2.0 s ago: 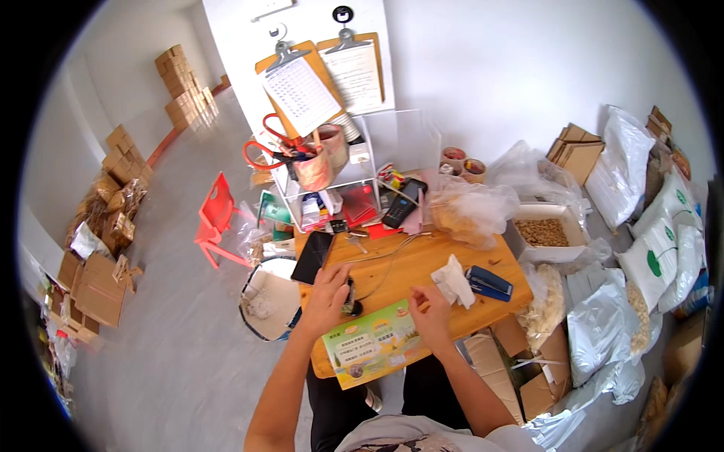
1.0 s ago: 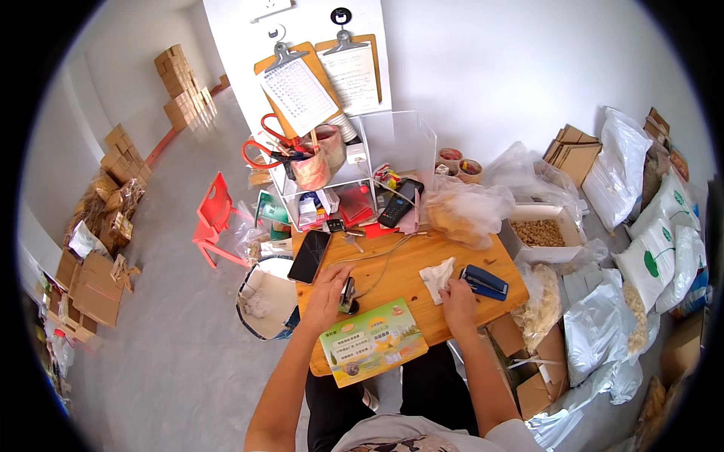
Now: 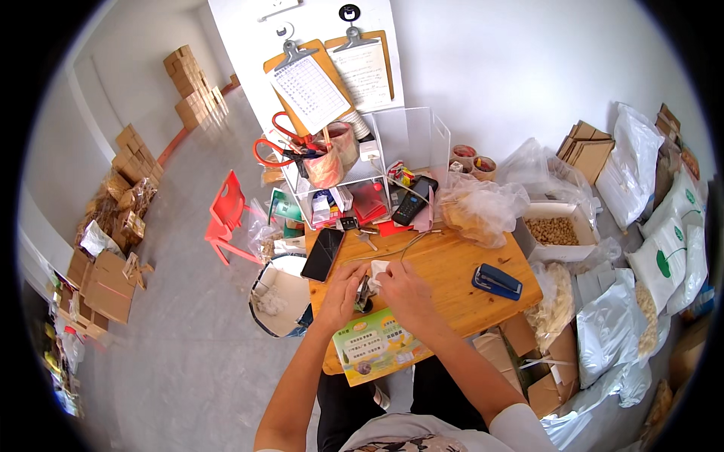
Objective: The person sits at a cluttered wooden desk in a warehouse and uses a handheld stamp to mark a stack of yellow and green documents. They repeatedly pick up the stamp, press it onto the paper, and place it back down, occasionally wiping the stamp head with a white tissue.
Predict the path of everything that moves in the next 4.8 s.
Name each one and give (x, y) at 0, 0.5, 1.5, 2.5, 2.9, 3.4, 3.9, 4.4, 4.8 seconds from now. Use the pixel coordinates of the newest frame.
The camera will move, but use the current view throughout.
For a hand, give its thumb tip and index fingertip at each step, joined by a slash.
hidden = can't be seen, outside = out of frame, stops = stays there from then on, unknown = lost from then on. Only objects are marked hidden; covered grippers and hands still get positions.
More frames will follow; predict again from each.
crumpled white tissue: (378, 271) (372, 275) (377, 276) (382, 289) (371, 284) (373, 284) (389, 283) (370, 274) (374, 269)
left hand: (357, 280)/(368, 267) (357, 280)/(368, 266) (350, 280)/(360, 265) (349, 280)/(360, 266) (352, 280)/(363, 266) (347, 279)/(357, 265) (343, 277)/(352, 264) (346, 282)/(350, 261) (367, 297)/(345, 252)
right hand: (387, 290)/(384, 282) (377, 287)/(373, 279) (382, 288)/(377, 282) (378, 308)/(378, 304) (368, 300)/(368, 295) (369, 299)/(371, 296) (387, 295)/(388, 287) (375, 286)/(371, 277) (380, 283)/(376, 273)

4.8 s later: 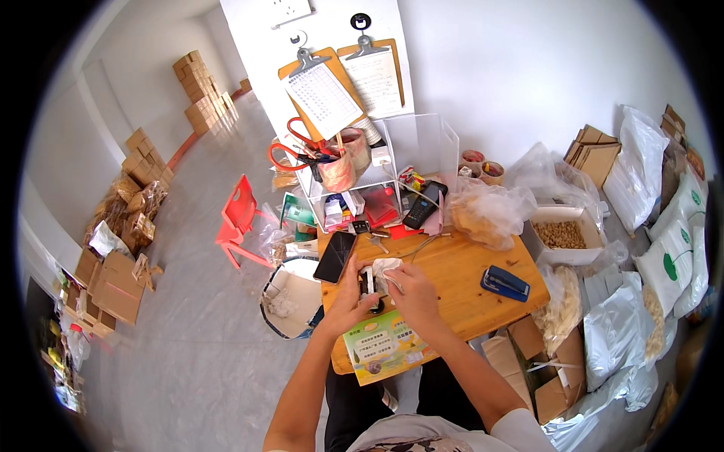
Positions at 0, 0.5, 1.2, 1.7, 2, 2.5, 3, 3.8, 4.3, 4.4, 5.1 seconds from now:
left hand: (379, 298)/(357, 254) (384, 302)/(362, 256) (391, 304)/(368, 257) (395, 302)/(364, 255) (394, 302)/(364, 254) (396, 303)/(367, 254) (393, 306)/(365, 255) (391, 305)/(360, 255) (390, 308)/(355, 258) stops
right hand: (391, 285)/(388, 274) (390, 302)/(382, 294) (397, 303)/(390, 293) (391, 301)/(383, 293) (393, 300)/(383, 293) (392, 301)/(387, 295) (391, 310)/(386, 304) (387, 305)/(384, 299) (398, 281)/(388, 269) (393, 288)/(382, 276) (390, 294)/(382, 283)

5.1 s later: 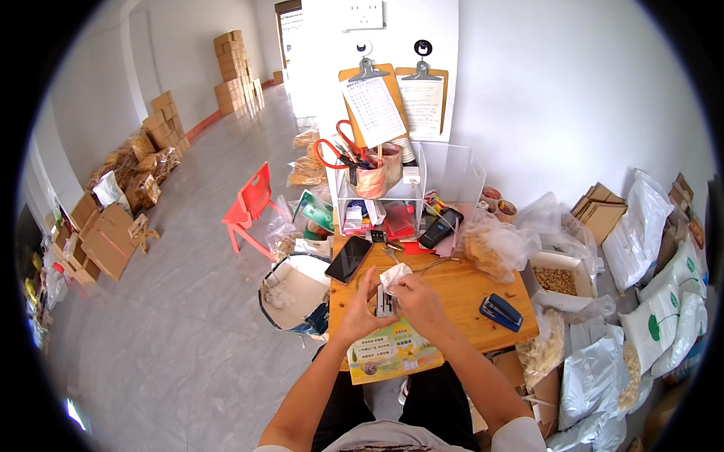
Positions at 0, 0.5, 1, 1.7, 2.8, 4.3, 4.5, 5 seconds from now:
metal stamp with black handle: (386, 302) (349, 296) (298, 339) (338, 367) (401, 341) (439, 364) (440, 365) (434, 359)
crumpled white tissue: (395, 277) (435, 294) (452, 293) stops
left hand: (397, 319)/(373, 265) (351, 289)/(318, 268) (265, 322)/(272, 328) (298, 353)/(311, 354) (364, 392)/(371, 398) (354, 399)/(354, 407) (342, 370)/(338, 377) (346, 370)/(346, 378)
right hand: (399, 301)/(394, 290) (448, 296)/(441, 289) (466, 295)/(459, 289) (408, 375)/(409, 340) (407, 338)/(409, 328) (452, 348)/(458, 338) (451, 349)/(458, 340) (445, 345)/(452, 336)

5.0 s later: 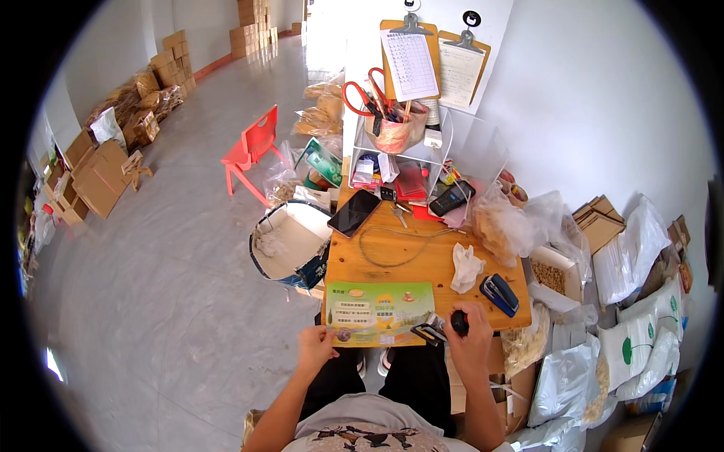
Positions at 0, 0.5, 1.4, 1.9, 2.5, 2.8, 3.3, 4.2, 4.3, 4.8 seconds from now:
metal stamp with black handle: (437, 330) (420, 300) (365, 283) (361, 286) (412, 276) (409, 285) (372, 292) (421, 282) (418, 279) (378, 285)
yellow and green printed card: (380, 314) (377, 319) (381, 371) (381, 371) (381, 371) (381, 371) hidden hidden hidden hidden
yellow and green printed card: hidden (369, 279) (369, 279) (374, 304) (370, 292) (382, 355) (380, 373) (380, 373) (380, 373) hidden
yellow and green printed card: hidden hidden hidden hidden hidden (380, 303) (380, 303) (373, 297) (377, 307) (368, 359)
left hand: (336, 330)/(334, 338) (332, 343)/(333, 332) (329, 338)/(323, 346) (345, 332)/(340, 342) (330, 323)/(333, 324) (340, 374)/(339, 375) (338, 336)/(329, 343) (327, 322)/(324, 322) (328, 335)/(325, 335) (330, 344)/(323, 346)
right hand: (449, 317)/(459, 308) (432, 294)/(441, 283) (367, 277)/(368, 267) (364, 284)/(364, 274) (427, 263)/(430, 250) (419, 277)/(423, 268) (377, 289)/(376, 277) (435, 271)/(439, 260) (432, 270)/(436, 259) (380, 281)/(381, 268)

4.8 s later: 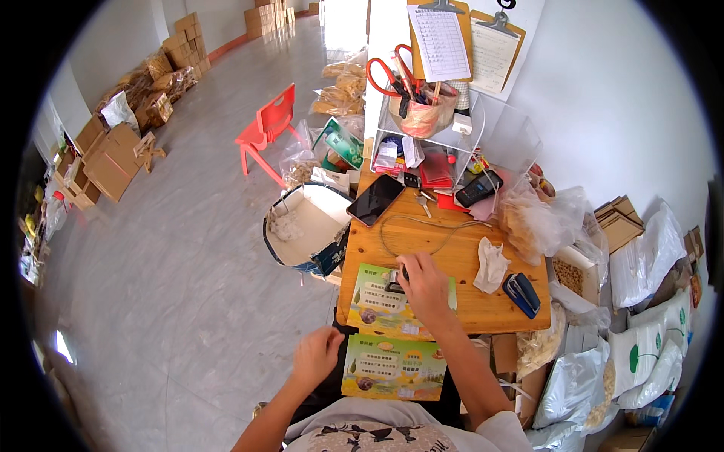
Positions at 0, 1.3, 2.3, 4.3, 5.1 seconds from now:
metal stamp with black handle: (398, 280) (423, 274) (424, 269) (395, 286) (427, 283)
yellow and green printed card: (399, 302) (396, 349) (396, 368) hidden hidden
yellow and green printed card: hidden (396, 294) (398, 299) (397, 386) (397, 386)
yellow and green printed card: hidden hidden hidden (403, 307) (395, 347)
left hand: (344, 338)/(337, 340) (347, 358)/(341, 369) (356, 308)/(347, 312) (360, 314)/(349, 318) (351, 361)/(345, 359)
right hand: (401, 275)/(403, 262) (432, 263)/(438, 248) (440, 259)/(442, 240) (398, 279)/(398, 261) (437, 271)/(439, 253)

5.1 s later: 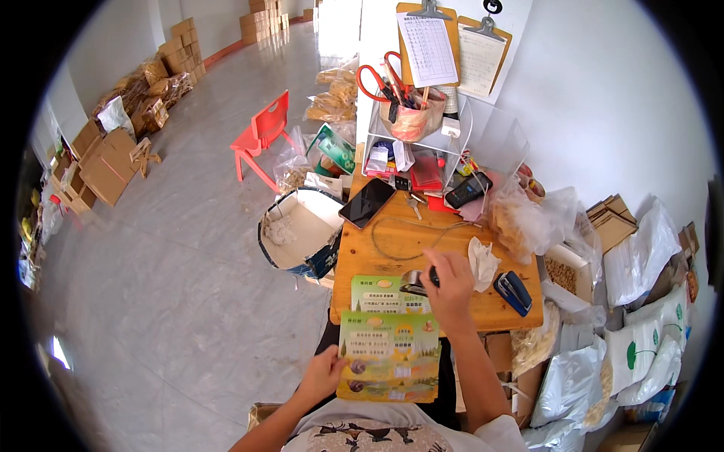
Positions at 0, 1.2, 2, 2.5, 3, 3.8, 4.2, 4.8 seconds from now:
metal stamp with black handle: (419, 281) (430, 283) (393, 286) (392, 286) (436, 285) (393, 284) (404, 277) (433, 284)
yellow and green printed card: (389, 347) (389, 371) hidden hidden hidden hidden hidden hidden
yellow and green printed card: (393, 296) (396, 307) (390, 370) (389, 371) (389, 371) hidden hidden hidden
yellow and green printed card: hidden hidden (397, 307) (397, 308) (395, 298) (389, 370) stops
yellow and green printed card: hidden hidden hidden hidden hidden (396, 303) (394, 301) (391, 322)
left hand: (345, 361)/(340, 359) (353, 319)/(345, 324) (344, 377)/(335, 378) (361, 322)/(346, 326) (346, 314)/(340, 320) (350, 333)/(338, 338) (357, 317)/(342, 321) (343, 341)/(341, 344)
right hand: (428, 270)/(429, 252) (443, 263)/(445, 248) (398, 275)/(396, 264) (396, 274)/(395, 261) (449, 268)/(453, 252) (395, 272)/(395, 258) (411, 264)/(414, 248) (447, 271)/(450, 254)

